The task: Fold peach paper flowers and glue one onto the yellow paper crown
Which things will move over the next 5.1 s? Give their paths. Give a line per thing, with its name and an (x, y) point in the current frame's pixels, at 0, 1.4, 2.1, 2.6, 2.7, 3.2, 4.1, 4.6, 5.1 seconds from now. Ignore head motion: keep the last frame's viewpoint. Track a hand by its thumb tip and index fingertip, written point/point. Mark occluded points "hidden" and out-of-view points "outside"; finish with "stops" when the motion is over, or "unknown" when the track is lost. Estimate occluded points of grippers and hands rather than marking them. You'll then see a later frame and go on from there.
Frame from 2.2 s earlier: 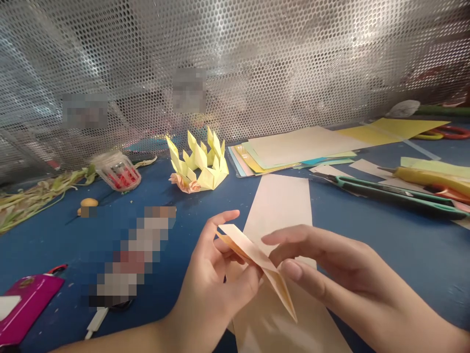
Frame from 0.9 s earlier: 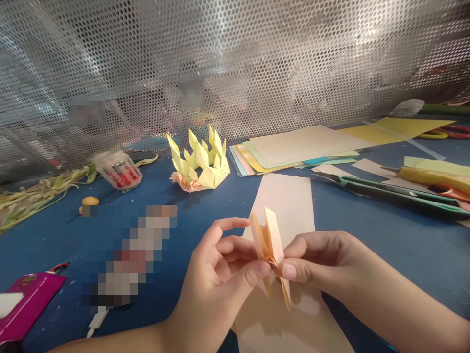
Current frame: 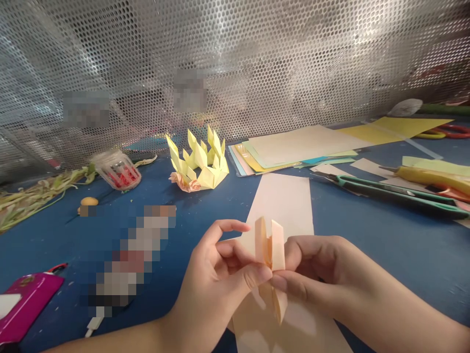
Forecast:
peach folded paper flower: (270, 263) (277, 274) (276, 265) (274, 277) (278, 274) (279, 269) (280, 272) (284, 276) (277, 277)
left hand: (284, 260)/(245, 233) (309, 307)/(276, 322) (271, 249)/(289, 294) (282, 262)/(301, 306) (282, 266)/(298, 313) (290, 272)/(302, 278) (284, 262)/(299, 248) (282, 281)/(299, 250) (274, 258)/(299, 262)
right hand: (260, 295)/(279, 294) (270, 265)/(271, 256) (280, 257)/(282, 273) (281, 262)/(273, 272) (285, 266)/(276, 278) (288, 263)/(280, 275) (282, 260)/(274, 270) (291, 263)/(288, 277) (289, 256)/(280, 269)

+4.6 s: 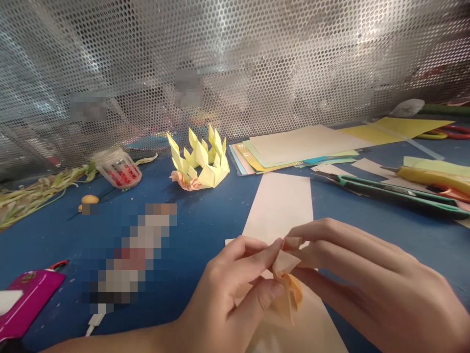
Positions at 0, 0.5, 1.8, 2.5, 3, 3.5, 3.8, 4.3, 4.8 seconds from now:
peach folded paper flower: (286, 275) (279, 275) (293, 273) (278, 270) (281, 275) (276, 264) (264, 256) (267, 278) (264, 278)
left hand: (284, 279)/(301, 249) (276, 257)/(300, 261) (289, 279)/(313, 286) (285, 265)/(290, 325) (290, 270)/(307, 295) (291, 267)/(292, 267) (277, 252)/(271, 257) (273, 254)/(274, 269) (274, 287)/(265, 266)
right hand: (293, 261)/(289, 275) (291, 255)/(282, 267) (302, 256)/(294, 269) (299, 274)/(280, 275) (313, 293)/(276, 289) (303, 289)/(265, 269) (311, 282)/(263, 261) (290, 275)/(268, 280) (280, 275)/(284, 291)

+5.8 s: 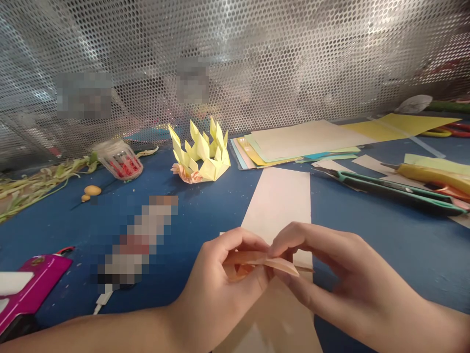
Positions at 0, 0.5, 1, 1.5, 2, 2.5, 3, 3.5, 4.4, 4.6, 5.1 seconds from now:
peach folded paper flower: (263, 262) (252, 232) (263, 249) (269, 242) (268, 245) (272, 252) (273, 249) (270, 248) (269, 251) (270, 251) (261, 234)
left hand: (294, 275)/(272, 256) (261, 231)/(234, 206) (273, 258)/(243, 214) (285, 260)/(254, 219) (273, 254)/(256, 228) (276, 261)/(258, 233) (286, 270)/(257, 226) (279, 261)/(252, 226) (275, 263)/(255, 226) (276, 260)/(254, 225) (270, 241)/(254, 225)
right hand: (278, 262)/(269, 267) (268, 265)/(265, 256) (264, 254)/(262, 248) (266, 245)/(266, 241) (267, 254)/(258, 250) (262, 278)/(261, 252) (262, 282)/(269, 250) (265, 261)/(255, 240) (262, 281)/(270, 273) (261, 278)/(274, 278) (258, 277)/(250, 229)

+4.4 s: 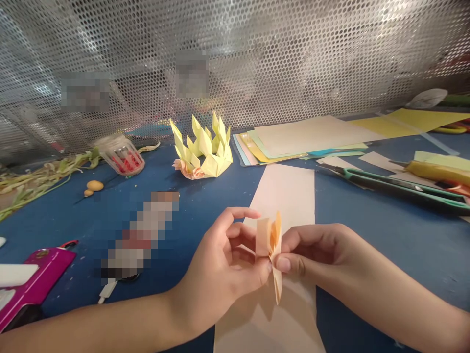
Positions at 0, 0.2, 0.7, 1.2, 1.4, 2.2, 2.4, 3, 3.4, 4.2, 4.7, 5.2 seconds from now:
peach folded paper flower: (272, 249) (274, 249) (265, 232) (257, 234) (256, 234) (257, 239) (264, 245) (256, 250) (265, 246) (271, 241) (269, 263) (270, 262)
left hand: (279, 262)/(259, 224) (280, 258)/(257, 222) (274, 239)/(258, 222) (286, 252)/(264, 235) (283, 246)/(258, 227) (284, 244)/(251, 229) (286, 256)/(268, 232) (304, 283)/(276, 227) (303, 284)/(277, 228) (285, 242)/(275, 223) (298, 254)/(285, 256) (298, 253)/(284, 236)
right hand: (266, 279)/(273, 271) (264, 276)/(277, 276) (262, 275)/(254, 226) (286, 245)/(272, 238) (294, 244)/(283, 253) (293, 242)/(273, 236) (293, 240)/(280, 245) (313, 265)/(268, 248) (306, 247)/(283, 242) (292, 236)/(283, 242) (294, 240)/(280, 244) (295, 240)/(270, 243)

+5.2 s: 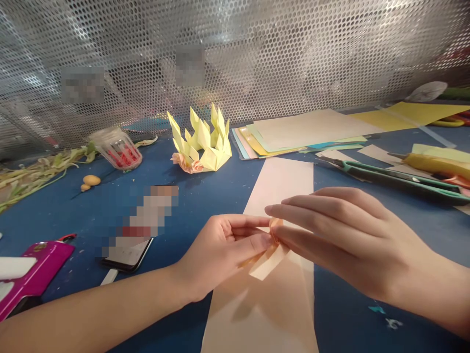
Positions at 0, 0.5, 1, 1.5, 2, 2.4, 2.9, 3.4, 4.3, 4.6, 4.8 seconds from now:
peach folded paper flower: (271, 250) (268, 259) (270, 234) (278, 236) (276, 237) (277, 234) (280, 254) (287, 262) (264, 240) (267, 229) (268, 229)
left hand: (299, 240)/(285, 225) (310, 257)/(296, 245) (283, 227)/(269, 224) (306, 278)/(271, 244) (297, 259)/(271, 246) (289, 245)/(277, 245) (279, 263)/(275, 272) (301, 256)/(277, 275) (297, 267)/(267, 247) (275, 228)/(264, 233) (268, 224)/(269, 231)
right hand: (296, 228)/(271, 232) (292, 256)/(277, 247) (286, 215)/(295, 200) (266, 245)/(276, 249) (266, 248)/(281, 243) (270, 235)/(264, 236) (277, 231)/(296, 254) (282, 271)/(299, 272) (278, 225)/(287, 243) (269, 238)/(265, 241) (271, 239)/(262, 235)

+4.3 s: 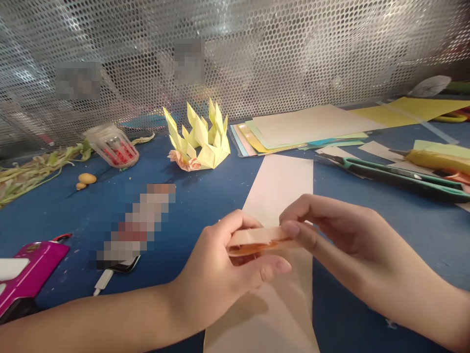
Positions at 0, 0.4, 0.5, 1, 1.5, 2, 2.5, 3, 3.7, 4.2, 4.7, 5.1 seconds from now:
peach folded paper flower: (261, 240) (265, 229) (266, 229) (278, 244) (271, 236) (255, 213) (249, 216) (251, 214) (245, 209) stops
yellow hot glue gun: (444, 162) (444, 162) (444, 162) (444, 162) (444, 162) outside outside outside (369, 151) (333, 188) (348, 202) (353, 219)
left hand: (296, 268)/(265, 247) (273, 228)/(262, 233) (266, 223)/(267, 231) (294, 254)/(270, 246) (297, 243)/(270, 247) (277, 217)/(241, 232) (263, 202)/(237, 225) (263, 203)/(239, 219) (258, 201)/(226, 225) (261, 203)/(230, 224) (256, 201)/(228, 226) (255, 201)/(228, 225)
right hand: (276, 225)/(285, 243) (267, 239)/(262, 241) (269, 239)/(260, 234) (266, 237)/(271, 262) (265, 239)/(274, 251) (364, 124)/(372, 124) unknown

